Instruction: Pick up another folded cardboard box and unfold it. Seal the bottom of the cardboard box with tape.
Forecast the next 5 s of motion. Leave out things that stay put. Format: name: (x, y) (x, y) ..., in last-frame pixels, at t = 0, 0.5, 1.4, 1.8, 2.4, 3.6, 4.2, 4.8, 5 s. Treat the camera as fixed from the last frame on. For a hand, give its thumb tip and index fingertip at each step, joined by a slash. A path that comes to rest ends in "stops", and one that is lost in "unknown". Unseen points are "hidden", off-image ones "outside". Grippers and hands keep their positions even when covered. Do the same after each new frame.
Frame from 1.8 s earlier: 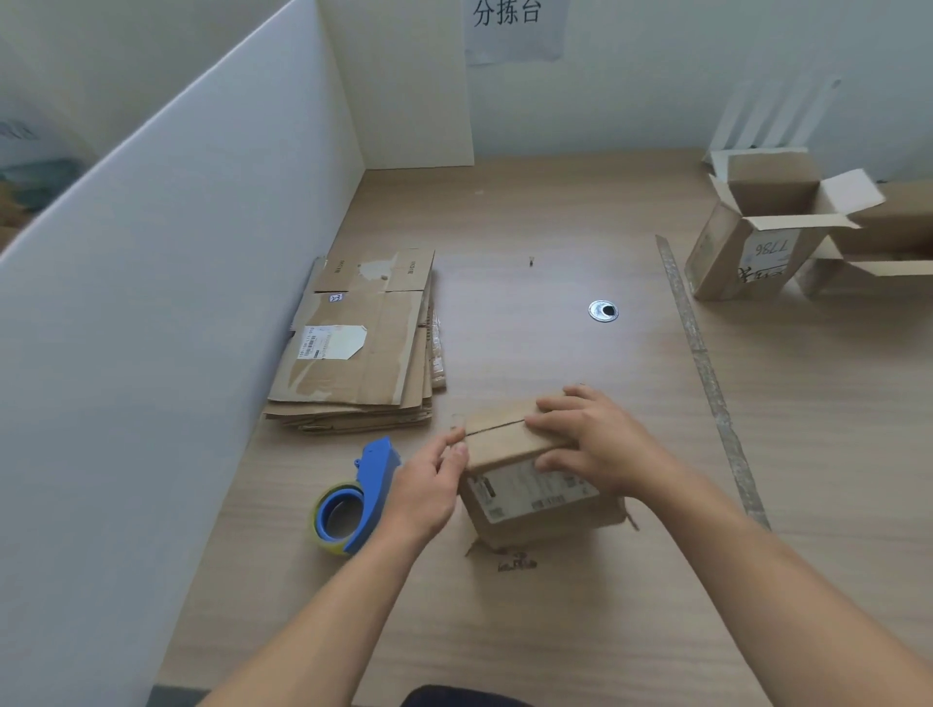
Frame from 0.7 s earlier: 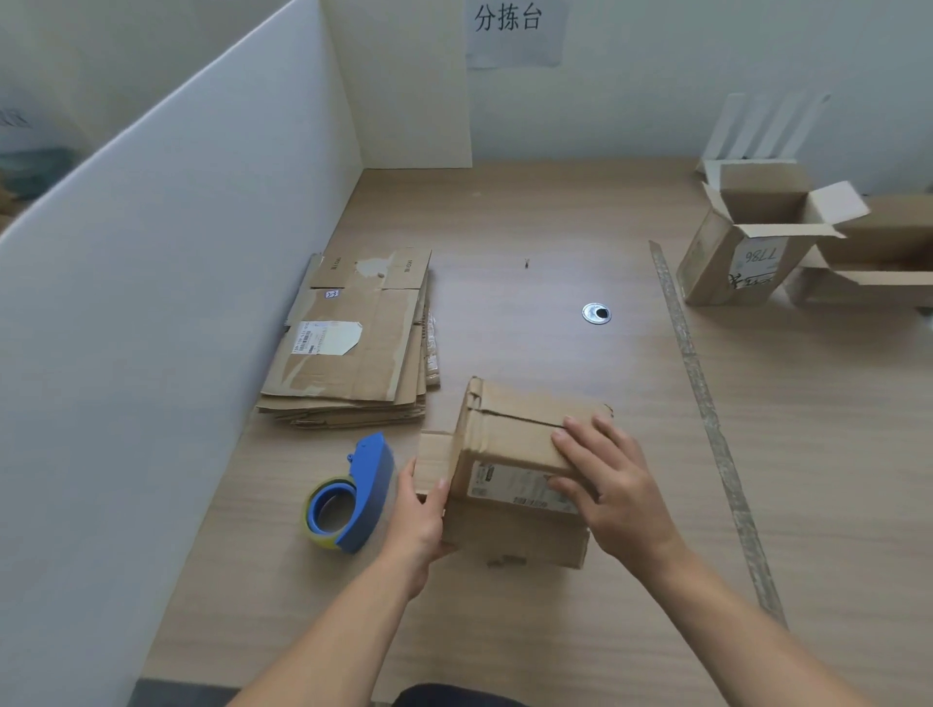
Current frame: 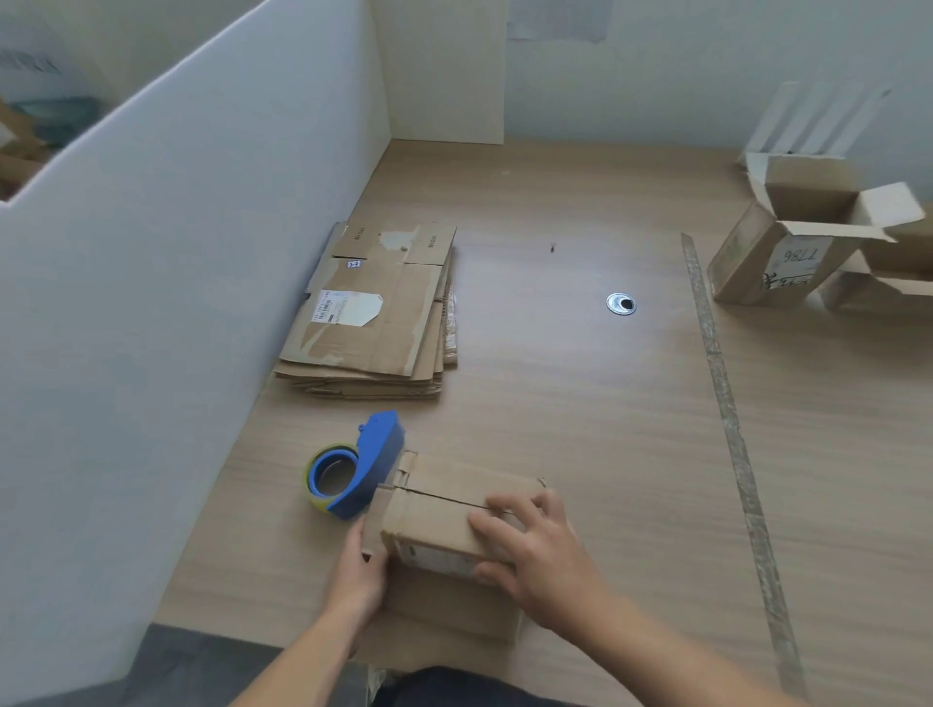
small brown cardboard box: (455, 536) (481, 504) (488, 505) (497, 510) (535, 514) stops
blue tape dispenser: (357, 466) (356, 456) (397, 422) (426, 474) (452, 480) (480, 475) stops
left hand: (393, 534)/(385, 508) (397, 487)/(393, 454) (386, 444)/(402, 377) (415, 510)/(452, 459) (440, 514)/(480, 471) (467, 508)/(508, 469) stops
right hand: (480, 565)/(475, 518) (493, 530)/(496, 489) (498, 511)/(496, 497) (510, 498)/(508, 469) (516, 486)/(514, 489) (621, 507)/(632, 517) (613, 500)/(635, 509) (599, 504)/(616, 508) (593, 502)/(609, 508)

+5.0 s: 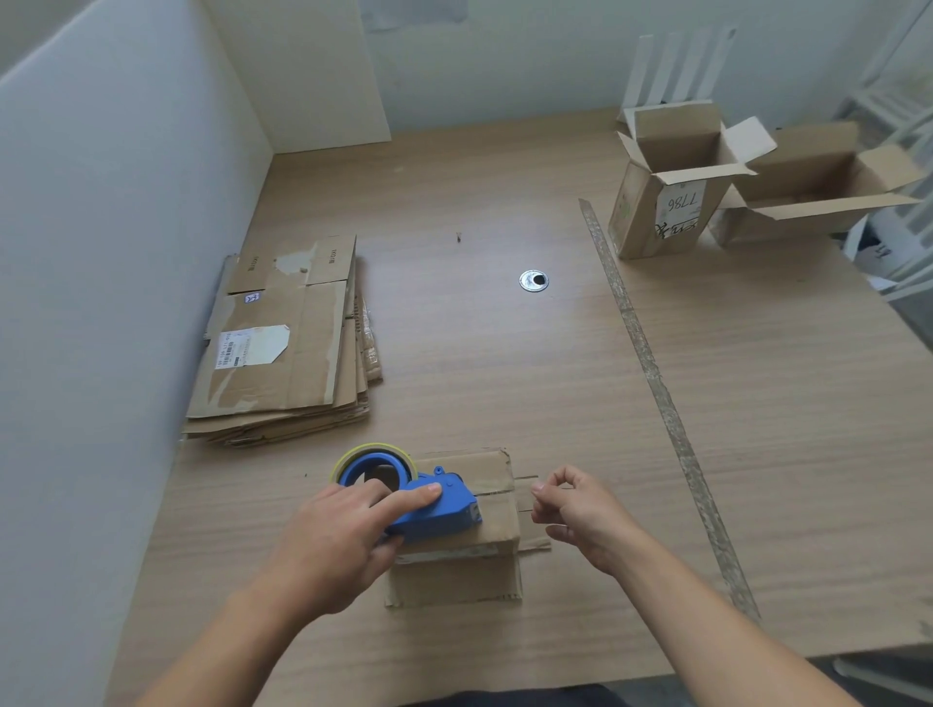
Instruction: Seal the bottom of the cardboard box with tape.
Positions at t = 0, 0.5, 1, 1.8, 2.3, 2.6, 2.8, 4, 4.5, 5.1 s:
small brown cardboard box: (455, 528) (455, 528) (451, 527) (419, 533) (362, 543) (372, 536) (375, 534) (354, 534) (338, 543) (315, 555)
blue tape dispenser: (408, 494) (408, 493) (410, 493) (339, 532) (322, 530) (317, 523) (316, 531) (261, 611) (244, 636) (203, 692)
left hand: (397, 535)/(433, 484) (400, 535)/(434, 483) (404, 530)/(439, 469) (328, 528)/(378, 468) (313, 525)/(360, 466) (312, 518)/(360, 462) (312, 525)/(361, 468) (251, 607)/(303, 536) (230, 638)/(283, 554) (184, 696)/(245, 613)
right hand: (532, 488)/(546, 491) (514, 490)/(534, 496) (500, 481)/(515, 495) (487, 482)/(491, 483) (445, 507)/(450, 451) (454, 506)/(450, 464) (450, 506)/(447, 466) (453, 472)/(456, 458) (441, 470)/(440, 475) (437, 470)/(431, 477)

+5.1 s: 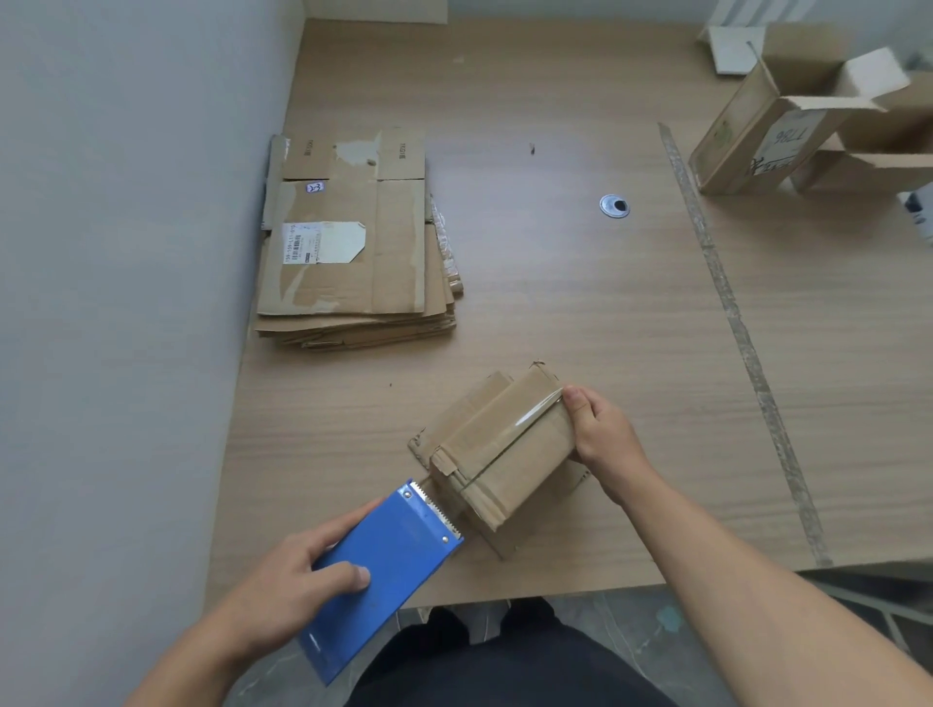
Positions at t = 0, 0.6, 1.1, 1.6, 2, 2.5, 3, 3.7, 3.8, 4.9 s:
small brown cardboard box: (503, 452) (513, 445) (533, 426) (545, 415) (559, 409) (549, 409) (555, 397) (553, 396) (552, 396) (537, 386)
blue tape dispenser: (379, 577) (410, 541) (444, 520) (455, 504) (469, 481) (454, 492) (414, 453) (425, 429) (428, 421) (458, 436)
left hand: (365, 580)/(401, 508) (403, 543)/(426, 477) (437, 520)/(457, 456) (462, 475)/(464, 436) (480, 448)/(481, 419) (466, 466)/(462, 441) (412, 438)/(414, 389) (419, 424)/(420, 366) (418, 423)/(420, 362) (444, 473)/(474, 406)
right hand: (566, 384)/(545, 391) (498, 454)/(517, 407) (507, 454)/(507, 403) (519, 447)/(519, 394) (526, 437)/(534, 383) (509, 437)/(522, 383) (524, 454)/(526, 401) (543, 454)/(539, 383) (539, 458)/(531, 390) (525, 411)/(508, 408)

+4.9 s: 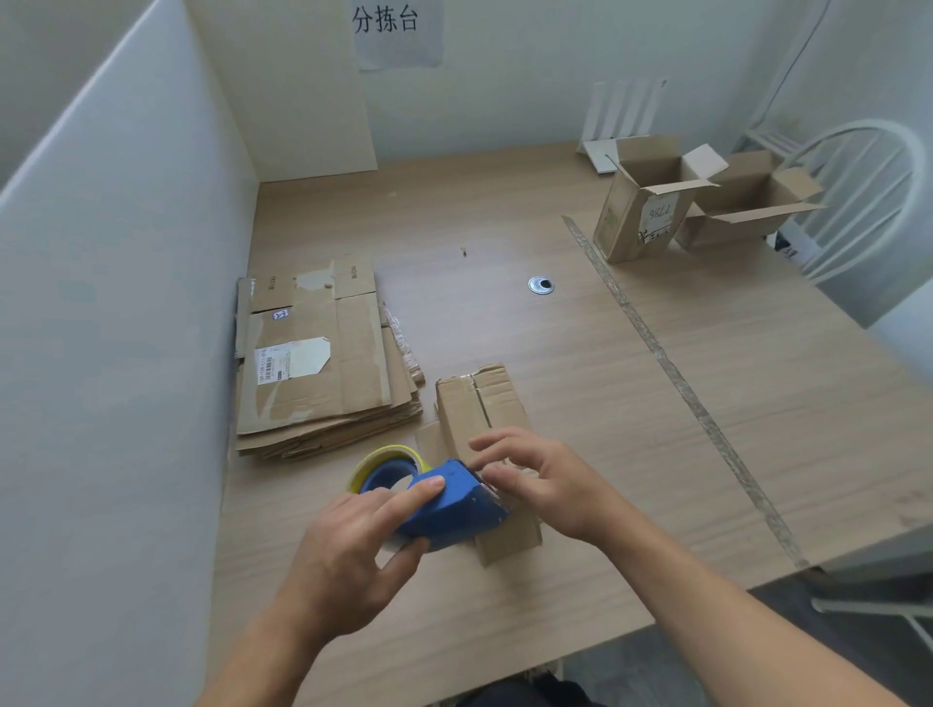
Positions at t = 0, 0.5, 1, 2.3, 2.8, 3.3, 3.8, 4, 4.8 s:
small brown cardboard box: (483, 449) (483, 449) (483, 449) (483, 449) (483, 449) (492, 445) (493, 440) (493, 442) (492, 425)
blue tape dispenser: (430, 501) (442, 538) (428, 526) (434, 504) (423, 509) stops
left hand: (424, 540)/(439, 471) (428, 546)/(458, 475) (423, 515)/(454, 459) (431, 500)/(460, 449) (421, 494)/(459, 450) (421, 489)/(456, 464) (427, 486)/(460, 456) (427, 483)/(459, 456) (421, 501)/(446, 465)
right hand: (484, 468)/(471, 469) (546, 459)/(540, 474) (577, 452)/(569, 464) (577, 443)/(565, 453) (563, 454)/(554, 470) (539, 470)/(540, 487) (527, 476)/(533, 500) (525, 475)/(542, 482) (489, 475)/(467, 441)

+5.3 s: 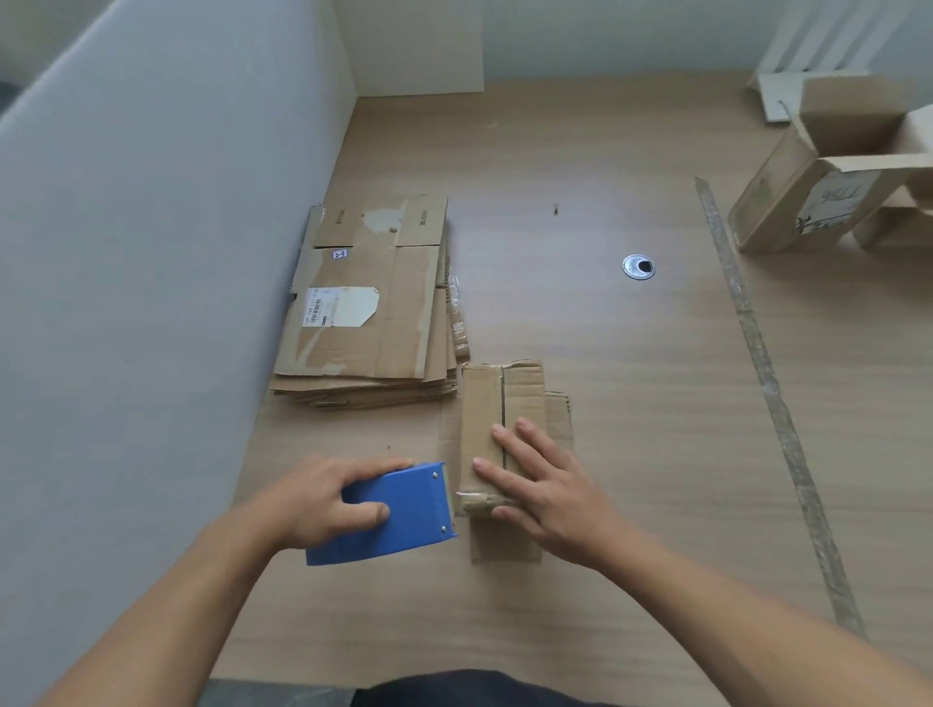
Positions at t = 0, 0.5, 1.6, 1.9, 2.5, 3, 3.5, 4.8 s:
small brown cardboard box: (504, 449) (506, 450) (498, 458) (493, 466) (503, 461) (497, 465) (496, 482) (540, 431)
blue tape dispenser: (382, 513) (400, 493) (400, 478) (392, 480) (385, 476) (373, 471) (372, 468) (359, 483)
left hand: (384, 508)/(415, 472) (398, 498)/(431, 445) (404, 473)/(422, 427) (395, 462)/(398, 413) (382, 466)/(375, 412) (366, 459)/(358, 405) (365, 456)/(355, 400) (354, 482)/(341, 420)
right hand: (494, 498)/(480, 456) (495, 502)/(481, 456) (490, 508)/(475, 463) (461, 527)/(468, 467) (468, 507)/(473, 461) (480, 504)/(463, 452) (498, 515)/(480, 417) (471, 458)/(470, 411)

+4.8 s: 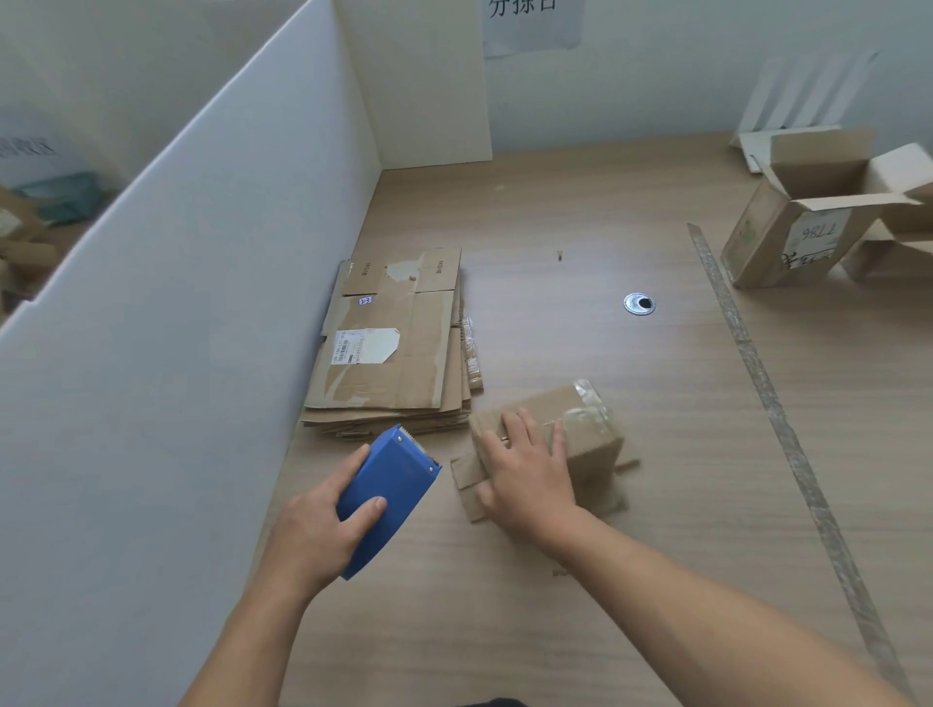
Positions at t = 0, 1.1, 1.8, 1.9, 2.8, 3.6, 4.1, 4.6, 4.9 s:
small brown cardboard box: (548, 449) (536, 436) (536, 436) (536, 436) (536, 436) (536, 436) (536, 436) (533, 432) (529, 426)
blue tape dispenser: (382, 497) (435, 477) (451, 484) (445, 488) (431, 501) (442, 488) (444, 488) (445, 487) (454, 481)
left hand: (377, 496)/(366, 439) (437, 508)/(444, 454) (441, 515)/(451, 454) (440, 521)/(455, 457) (419, 511)/(447, 456) (450, 474)/(473, 449) (451, 472)/(474, 442) (452, 469)/(473, 440) (460, 466)/(482, 438)
right hand: (485, 476)/(484, 433) (494, 455)/(494, 450) (499, 453)/(507, 459) (500, 456)/(508, 463) (598, 448)/(609, 465) (579, 465)/(599, 489) (579, 466)/(603, 497) (564, 474)/(570, 489) (574, 465)/(590, 441)

